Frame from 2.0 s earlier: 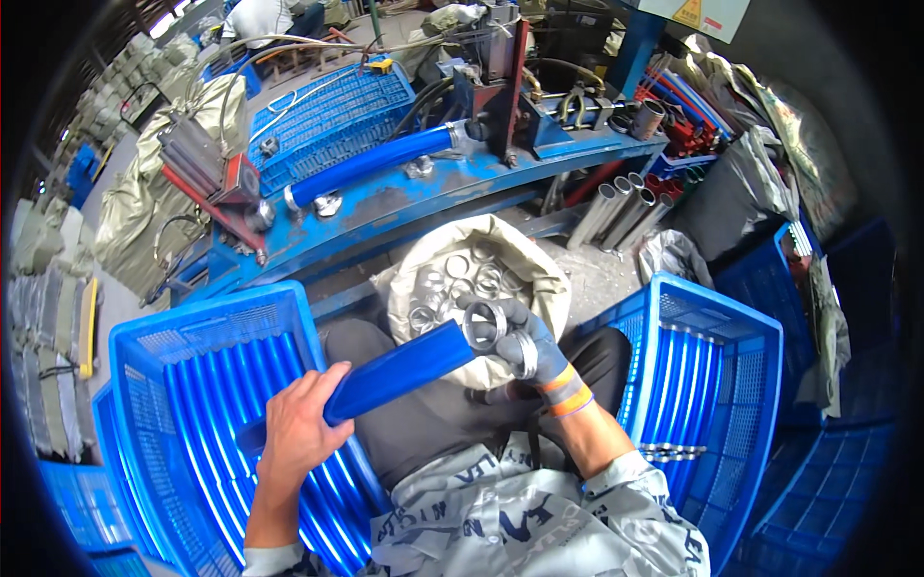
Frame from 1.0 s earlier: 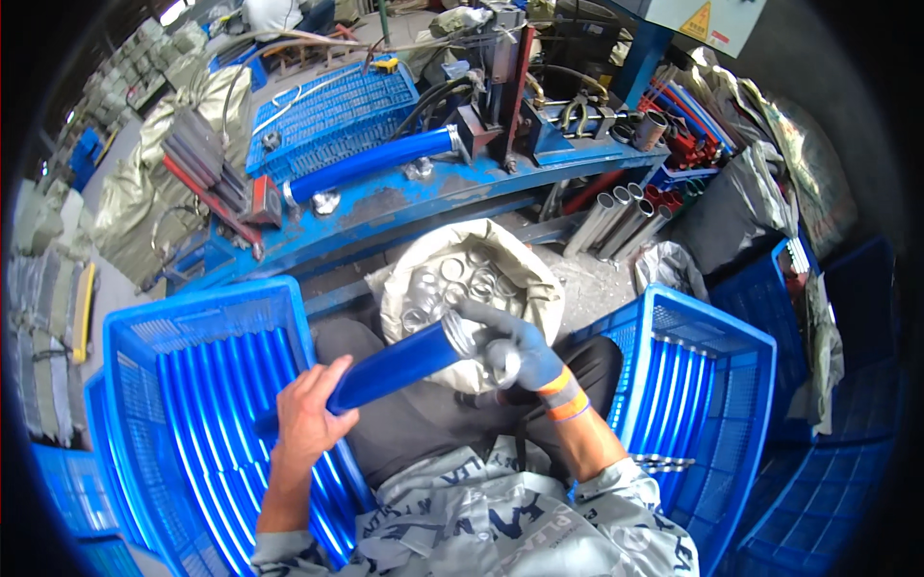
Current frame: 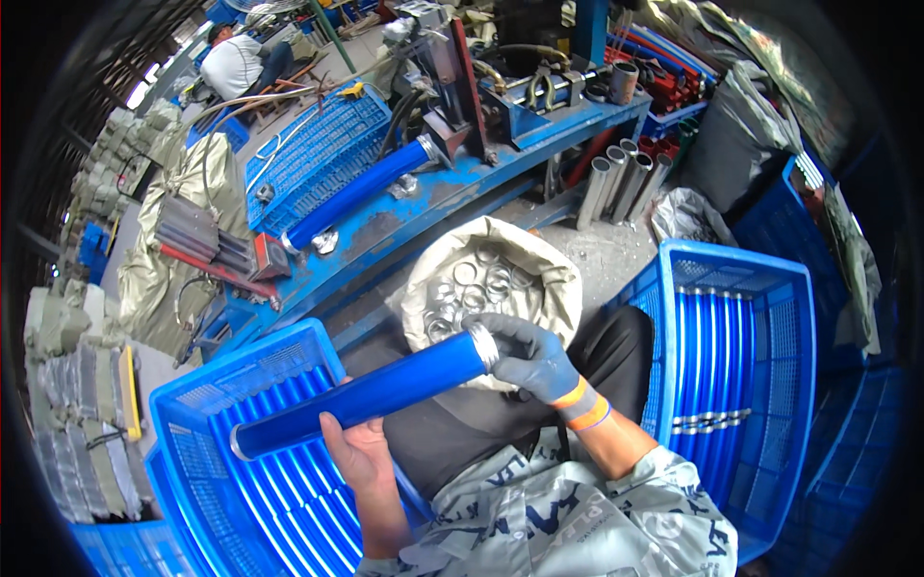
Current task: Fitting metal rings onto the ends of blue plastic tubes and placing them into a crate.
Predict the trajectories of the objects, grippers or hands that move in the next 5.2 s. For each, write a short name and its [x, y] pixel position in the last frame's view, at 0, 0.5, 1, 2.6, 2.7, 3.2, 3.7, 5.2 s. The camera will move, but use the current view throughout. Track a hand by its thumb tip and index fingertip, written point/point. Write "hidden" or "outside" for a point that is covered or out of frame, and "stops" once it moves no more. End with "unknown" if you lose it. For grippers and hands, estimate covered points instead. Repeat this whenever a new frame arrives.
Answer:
blue tube: [358, 189] [358, 189] [331, 201] [779, 455] [764, 462] [728, 457] [751, 468] hidden
blue tube: [361, 397] [357, 385] [310, 387] [344, 186] stops
blue tube: hidden hidden hidden hidden hidden hidden [366, 509] [340, 390]
metal ring: [484, 348] [450, 334] [384, 320] hidden hidden hidden hidden hidden
left hand: [319, 421]/[334, 389] [314, 406]/[330, 378] [288, 416]/[303, 392] [331, 248]/[339, 245] [339, 261]/[345, 259] [335, 331]/[329, 325] [344, 478]/[342, 483] [360, 441]/[337, 410]
right hand: [494, 373]/[477, 321] [473, 358]/[451, 306] [362, 208]/[354, 176] [750, 494]/[775, 491] [742, 497]/[767, 494] [732, 497]/[749, 499] [748, 414]/[752, 406] [483, 307]/[488, 309]

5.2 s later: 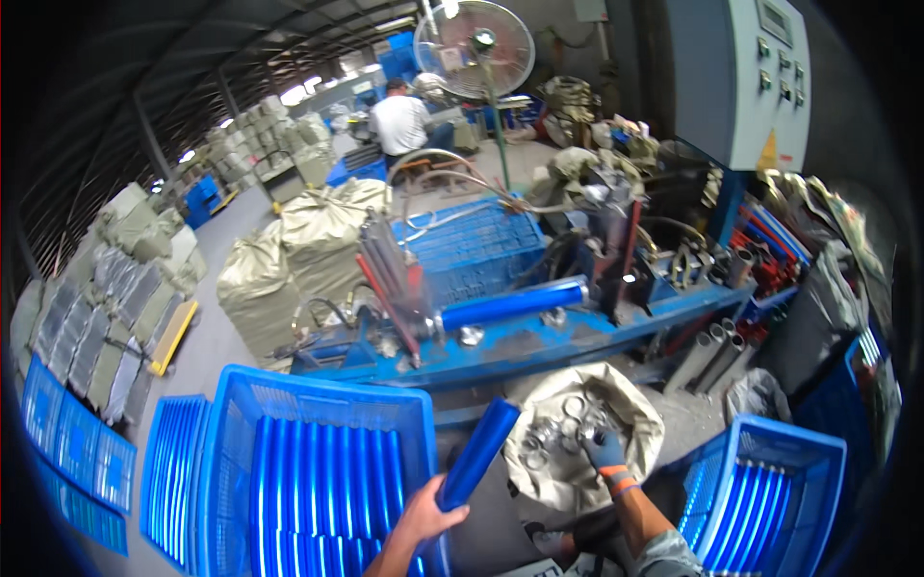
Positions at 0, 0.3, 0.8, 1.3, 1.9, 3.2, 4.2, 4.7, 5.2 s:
blue tube: [511, 303] [511, 303] [511, 303] [511, 303] [511, 303] [511, 303] [511, 303] [493, 301] [688, 215]
blue tube: [471, 464] [505, 433] [515, 468] [518, 472] [523, 475] [471, 466] [477, 454] [429, 424] [511, 356]
metal ring: hidden [609, 427] [627, 448] [630, 451] [629, 456] [355, 419] [368, 438] [342, 431] [413, 347]
metal ring: hidden [614, 431] [654, 483] [658, 483] [663, 476] [611, 455] [586, 444] [512, 401] [609, 348]
left hand: [472, 509]/[458, 479] [490, 480]/[478, 442] [497, 491]/[509, 453] [493, 497]/[513, 455] [502, 497]/[519, 460] [464, 465]/[467, 441] [458, 454]/[466, 439] [403, 427]/[424, 416] [495, 353]/[493, 346]
right hand: [590, 437]/[593, 440] [627, 432]/[607, 423] [622, 477]/[628, 427] [632, 479]/[631, 426] [627, 482]/[625, 436] [636, 457]/[606, 455] [585, 466]/[586, 427] [530, 303]/[524, 279] [646, 305]/[665, 269]

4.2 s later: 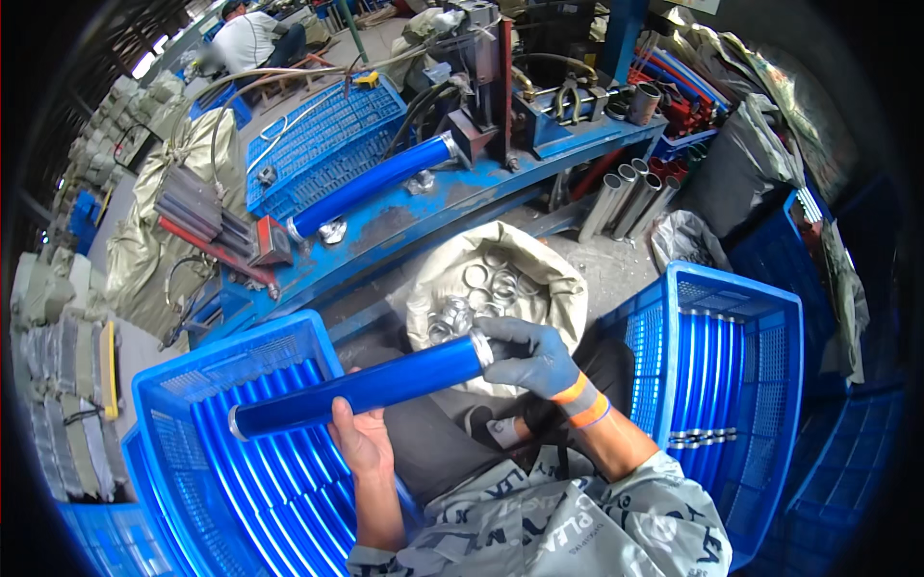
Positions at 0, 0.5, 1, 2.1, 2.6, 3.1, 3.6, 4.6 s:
blue tube: [370, 183] [331, 192] [537, 14] [792, 366] [665, 500] [645, 497] [639, 500] hidden
blue tube: [361, 391] [298, 367] [369, 251] [356, 180] stops
metal ring: [235, 423] [219, 418] [257, 286] hidden hidden hidden hidden hidden
metal ring: [481, 351] [381, 312] [488, 215] hidden hidden hidden hidden hidden
left hand: [333, 402]/[341, 378] [273, 388]/[293, 363] [347, 259]/[347, 250] [337, 305]/[336, 299] [387, 305]/[381, 299] [399, 317]/[393, 307] [388, 318]/[382, 309] [380, 307]/[350, 288]
right hand: [487, 380]/[476, 326] [380, 184]/[366, 159] [519, 152]/[539, 101] [730, 420]/[750, 394] [636, 537]/[649, 526] [630, 539]/[640, 537] [622, 540]/[633, 536] [528, 331]/[534, 304]

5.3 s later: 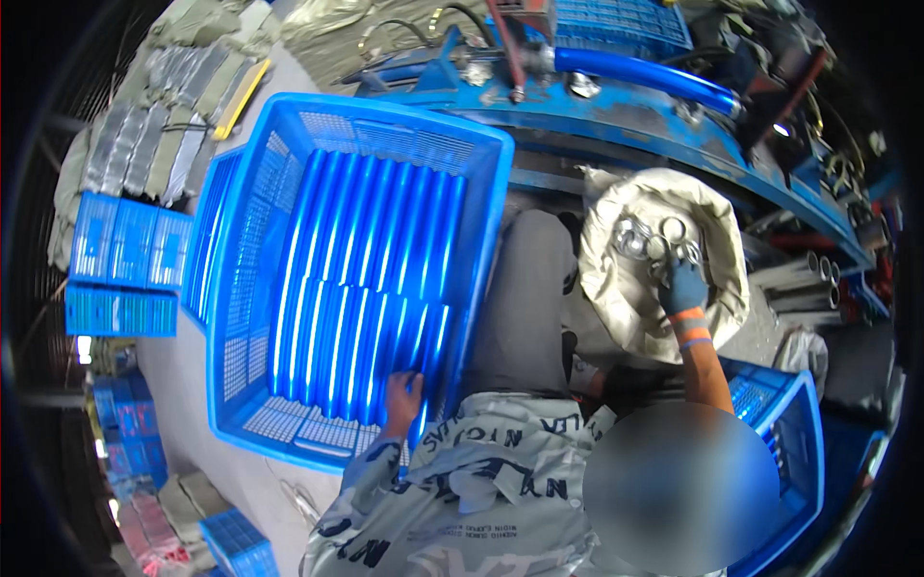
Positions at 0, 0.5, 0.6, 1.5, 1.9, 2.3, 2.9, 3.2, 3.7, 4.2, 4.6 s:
blue tube: [647, 75] [647, 75] [647, 75] [647, 75] [647, 75] [647, 75] [647, 75] [647, 75] [647, 75] [647, 75] [621, 53]
blue tube: [429, 372] [434, 332] [432, 308] [580, 282] [582, 289] [578, 289] [588, 295] [545, 250] [562, 257] [551, 220] [476, 178]
metal ring: hidden hidden hidden [707, 313] [706, 332] [699, 329] [691, 321] [358, 121] [376, 183] [401, 188] [334, 185]
metal ring: hidden hidden hidden [725, 320] [738, 310] [733, 313] [737, 313] [729, 332] [706, 327] [668, 257] [609, 181]
left hand: [424, 377]/[404, 371] [441, 316]/[429, 313] [442, 292]/[438, 281] [566, 317]/[595, 258] [567, 311]/[603, 262] [565, 311]/[604, 267] [558, 312]/[586, 263] [492, 218]/[522, 190] [501, 235]/[532, 217] [488, 204]/[525, 200] [424, 187]/[454, 177]
right hand: [667, 280]/[675, 260] [695, 286]/[712, 280] [682, 286]/[696, 285] [718, 338]/[715, 293] [697, 353]/[727, 292] [691, 357]/[716, 298] [735, 348]/[716, 306] [736, 364]/[729, 315] [685, 365]/[721, 299] [710, 292]/[733, 235] [666, 76]/[673, 40]

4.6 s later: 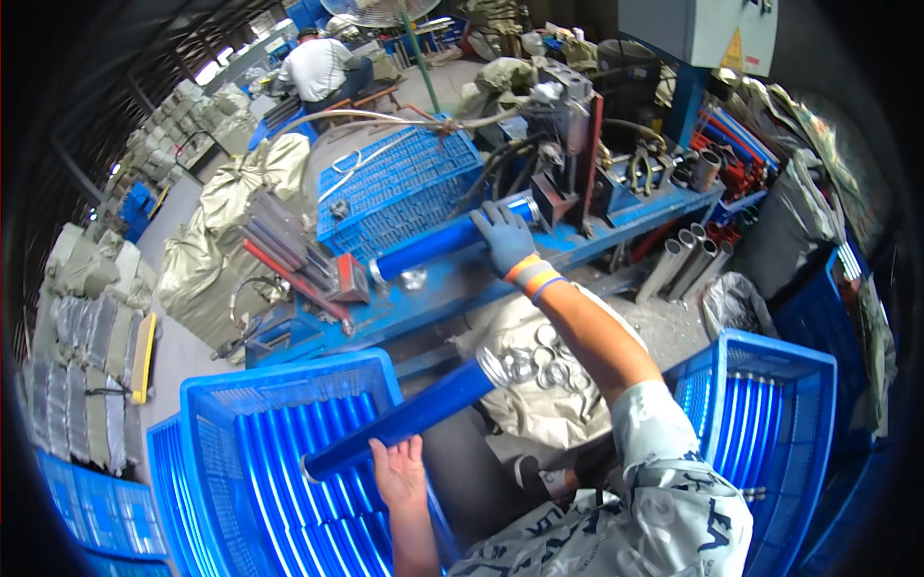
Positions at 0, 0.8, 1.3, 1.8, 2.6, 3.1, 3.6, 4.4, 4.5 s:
blue tube: [450, 238] [769, 281] [763, 318] [684, 397] outside [707, 569] hidden hidden hidden
blue tube: [404, 420] [465, 233] [462, 231] [469, 235] stops
metal ring: [309, 467] [365, 270] [375, 266] hidden hidden hidden hidden hidden hidden
metal ring: [492, 366] [563, 204] [542, 203] hidden hidden hidden hidden hidden hidden
left hand: [373, 443]/[388, 424] [460, 234]/[458, 238] [452, 241]/[461, 253] [501, 410]/[489, 400] [506, 422]/[499, 411] [488, 430]/[479, 419] [423, 467]/[401, 457] [417, 572]/[393, 568] [435, 569]/[416, 564]
right hand: [491, 247]/[483, 213] [691, 370]/[715, 327] [704, 409]/[717, 380] [675, 444]/[672, 430] outside outside [608, 411]/[610, 391] [598, 388]/[589, 381] [599, 389]/[592, 382]

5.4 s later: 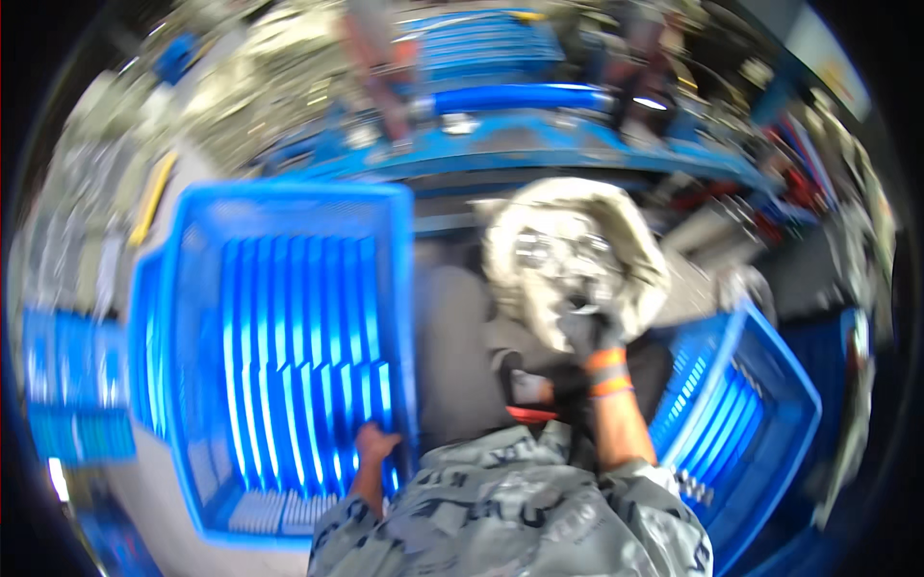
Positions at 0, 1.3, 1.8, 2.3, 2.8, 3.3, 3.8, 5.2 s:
blue tube: [517, 98] [517, 98] [517, 98] [517, 98] [517, 98] [517, 98] [541, 105] [814, 368]
blue tube: [375, 426] [450, 336] [399, 326] [435, 320] [437, 318] [423, 272] [421, 226] [502, 109]
metal ring: hidden [570, 311] [244, 258] [287, 319] [288, 319] [304, 284] [307, 238] hidden
metal ring: hidden [597, 351] [578, 309] [579, 320] [570, 312] [530, 259] [525, 212] hidden
left hand: [401, 439]/[382, 431] [419, 364]/[432, 314] [395, 330]/[392, 298] [399, 323]/[410, 299] [411, 324]/[417, 302] [385, 278]/[406, 259] [380, 234]/[402, 222] [503, 101]/[513, 117]
right hand: [603, 302]/[586, 293] [571, 344]/[575, 281] [598, 319]/[577, 311] [570, 348]/[583, 291] [569, 344]/[576, 291] [561, 255]/[558, 207] [577, 97]/[574, 69] [753, 416]/[777, 400]

